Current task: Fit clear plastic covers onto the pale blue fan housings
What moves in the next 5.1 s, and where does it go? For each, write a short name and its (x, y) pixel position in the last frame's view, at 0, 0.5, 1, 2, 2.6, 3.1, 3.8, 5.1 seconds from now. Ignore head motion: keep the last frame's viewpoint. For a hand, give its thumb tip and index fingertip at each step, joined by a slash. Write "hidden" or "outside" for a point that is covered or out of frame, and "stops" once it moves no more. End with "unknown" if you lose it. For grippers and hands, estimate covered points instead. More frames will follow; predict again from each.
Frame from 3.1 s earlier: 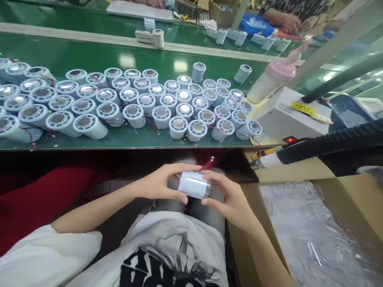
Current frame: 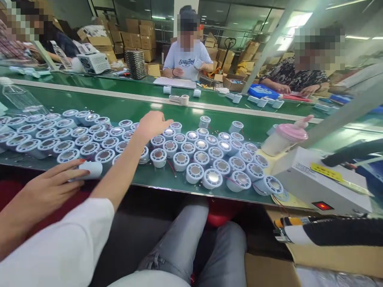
pale blue fan housing: (142, 155) (156, 175) (196, 237) (211, 240) (212, 248) (211, 252) (210, 253) (241, 256)
clear plastic cover: hidden hidden (236, 275) (218, 244) (218, 252) (218, 256) (216, 258) (247, 262)

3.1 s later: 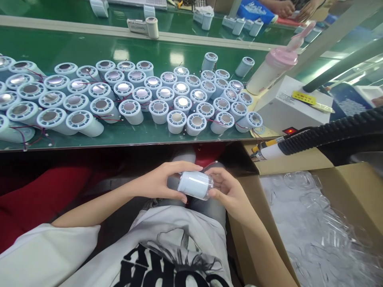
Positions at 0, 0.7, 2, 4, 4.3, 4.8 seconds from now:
pale blue fan housing: (193, 184) (193, 185) (219, 180) (187, 52) stops
pale blue fan housing: (131, 112) (131, 112) (131, 112) (116, 107) (122, 110) (183, 172)
clear plastic cover: (200, 186) (199, 187) (223, 183) (187, 56) stops
clear plastic cover: hidden hidden hidden hidden (265, 188) (201, 172)
left hand: (187, 204)/(203, 169) (184, 205)/(202, 170) (216, 194)/(232, 171) (143, 114)/(125, 117) (134, 110)/(128, 112) (195, 158)/(188, 169)
right hand: (207, 191)/(206, 176) (209, 170)/(199, 180) (231, 173)/(217, 185) unknown

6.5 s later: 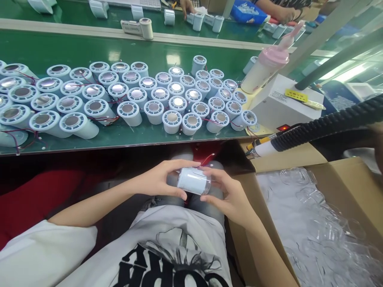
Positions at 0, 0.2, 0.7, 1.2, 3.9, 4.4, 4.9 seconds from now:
pale blue fan housing: (192, 181) (193, 182) (193, 184) (193, 184) (196, 50) stops
pale blue fan housing: (129, 113) (129, 113) (129, 113) (129, 113) (122, 129) (161, 181) (181, 175)
clear plastic cover: (199, 183) (199, 184) (199, 186) (200, 186) (195, 54) stops
clear plastic cover: hidden hidden hidden hidden (223, 187) (183, 166) (189, 176)
left hand: (187, 200)/(201, 164) (185, 203)/(202, 167) (184, 202)/(202, 169) (185, 201)/(203, 172) (117, 132)/(122, 120) (172, 174)/(173, 175) (183, 191)/(191, 166)
right hand: (201, 197)/(203, 174) (202, 197)/(204, 174) (208, 182)/(203, 175) (208, 169)/(199, 197) (238, 186)/(221, 183) (187, 176)/(174, 162) (198, 168)/(200, 183)

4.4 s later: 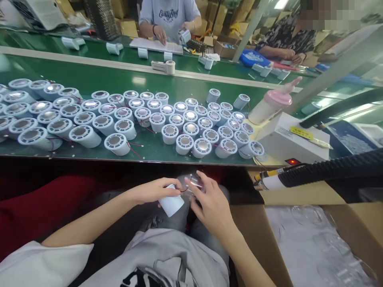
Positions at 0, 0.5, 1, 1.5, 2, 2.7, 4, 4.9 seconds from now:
pale blue fan housing: (171, 200) (191, 197) (194, 197) (197, 204) (197, 207) (197, 209) (198, 212) (210, 86)
clear plastic cover: (193, 187) (199, 199) (200, 200) (203, 207) (203, 209) (203, 211) (202, 213) (209, 89)
left hand: (183, 195)/(183, 195) (192, 214)/(201, 189) (194, 209)/(203, 183) (191, 222)/(207, 189) (189, 223)/(206, 190) (187, 225)/(207, 193) (189, 226)/(204, 187) (219, 76)/(208, 83)
right hand: (196, 199)/(184, 182) (208, 192)/(210, 208) (203, 214)/(203, 195) (206, 219)/(207, 196) (212, 208)/(208, 200) (211, 193)/(199, 213) (210, 207)/(197, 200) (320, 232)/(330, 227)

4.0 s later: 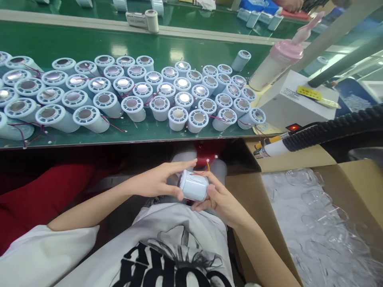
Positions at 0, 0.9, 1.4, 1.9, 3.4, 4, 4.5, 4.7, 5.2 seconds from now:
pale blue fan housing: (194, 186) (204, 35) (234, 54) stops
pale blue fan housing: (133, 108) (123, 105) (116, 103) (113, 118) (193, 174) (194, 178) (195, 180) (197, 181) (196, 177)
clear plastic cover: (198, 187) (203, 40) (232, 57) stops
clear plastic cover: hidden hidden hidden hidden (199, 175) (201, 179) (202, 181) (203, 182) (202, 179)
left hand: (186, 200)/(199, 162) (212, 24)/(198, 38) (137, 95)/(124, 95) (130, 113)/(132, 116) (189, 191)/(200, 156) (186, 198)/(204, 161) (187, 199)/(205, 163) (187, 199)/(205, 164) (192, 194)/(203, 161)
right hand: (206, 180)/(193, 175) (307, 189)/(316, 184) unknown

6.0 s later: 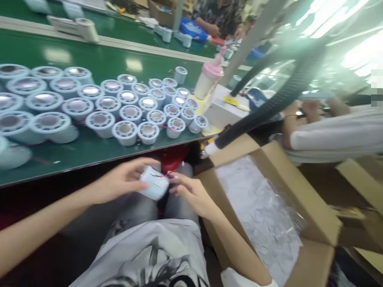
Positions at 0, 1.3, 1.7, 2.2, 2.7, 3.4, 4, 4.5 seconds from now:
pale blue fan housing: (154, 183) (129, 66) stops
pale blue fan housing: (101, 124) (19, 131) (131, 197) (146, 189) (151, 189) (153, 194) stops
clear plastic cover: (158, 186) (129, 69) stops
clear plastic cover: hidden hidden (157, 175) (154, 191) (156, 190) (158, 195) stops
left hand: (150, 174)/(158, 158) (52, 136)/(42, 125) (140, 183)/(146, 185) (150, 208)/(156, 176) (149, 207)/(157, 173) (146, 219)/(160, 177) (145, 220)/(160, 179) (145, 218)/(158, 182)

